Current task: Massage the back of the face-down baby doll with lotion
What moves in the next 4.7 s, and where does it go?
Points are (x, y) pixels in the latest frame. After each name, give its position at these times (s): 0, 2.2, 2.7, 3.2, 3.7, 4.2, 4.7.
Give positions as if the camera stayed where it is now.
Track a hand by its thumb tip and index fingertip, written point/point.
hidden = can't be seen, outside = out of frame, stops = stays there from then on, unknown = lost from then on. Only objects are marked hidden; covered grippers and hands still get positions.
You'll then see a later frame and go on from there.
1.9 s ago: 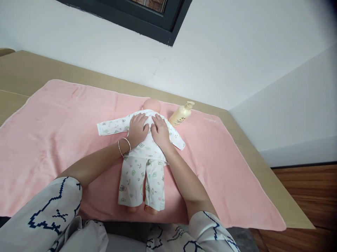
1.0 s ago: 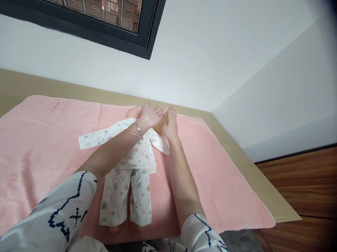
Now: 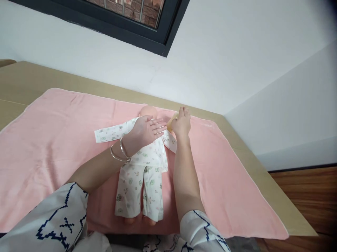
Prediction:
left hand: (153, 116)/(162, 117) (178, 174)/(194, 165) (155, 125)/(161, 107) (153, 123)/(152, 116) (142, 123)/(146, 118) stops

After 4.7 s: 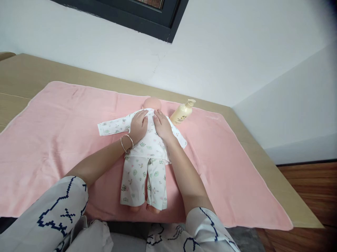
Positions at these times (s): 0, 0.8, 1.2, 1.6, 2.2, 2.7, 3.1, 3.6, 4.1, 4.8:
left hand: (146, 116)/(149, 112) (147, 119)/(150, 114) (147, 120)/(148, 114) (148, 121)/(150, 116) (149, 124)/(150, 117) (147, 120)/(148, 114) (148, 121)/(145, 112) (149, 120)/(148, 112) (149, 122)/(149, 116) (146, 118)/(144, 114)
right hand: (154, 115)/(154, 110) (153, 119)/(156, 117) (152, 120)/(155, 121) (153, 120)/(155, 113) (154, 120)/(155, 113) (153, 121)/(153, 114) (153, 124)/(155, 118) (153, 120)/(154, 113) (153, 124)/(156, 116) (151, 126)/(153, 119)

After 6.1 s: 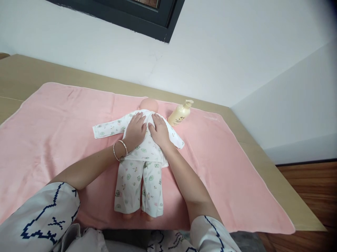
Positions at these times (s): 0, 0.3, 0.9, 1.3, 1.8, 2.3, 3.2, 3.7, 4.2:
left hand: (145, 124)/(147, 117) (147, 124)/(150, 123) (148, 127)/(145, 120) (144, 123)/(143, 114) (145, 125)/(144, 116) (145, 124)/(145, 115) (143, 121)/(145, 116) (155, 129)/(157, 118) (175, 86)/(180, 94)
right hand: (150, 123)/(151, 115) (152, 121)/(152, 114) (151, 122)/(152, 116) (148, 128)/(149, 120) (150, 126)/(152, 119) (156, 121)/(154, 114) (150, 127)/(144, 120) (173, 114)/(171, 103) (183, 113)/(186, 99)

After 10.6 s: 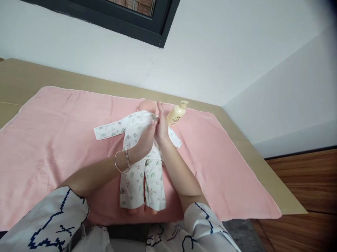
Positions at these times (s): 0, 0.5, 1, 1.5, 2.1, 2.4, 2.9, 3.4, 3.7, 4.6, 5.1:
left hand: (153, 119)/(165, 120) (142, 114)/(148, 113) (142, 117)/(145, 114) (144, 122)/(146, 117) (148, 124)/(144, 116) (146, 123)/(144, 115) (146, 124)/(145, 115) (147, 124)/(146, 116) (148, 125)/(147, 117) (148, 125)/(147, 117) (146, 125)/(143, 114)
right hand: (161, 110)/(159, 100) (145, 122)/(141, 116) (146, 123)/(144, 116) (150, 121)/(151, 115) (153, 122)/(154, 116) (151, 125)/(152, 120) (149, 127)/(151, 118) (152, 122)/(153, 115) (152, 123)/(152, 114) stops

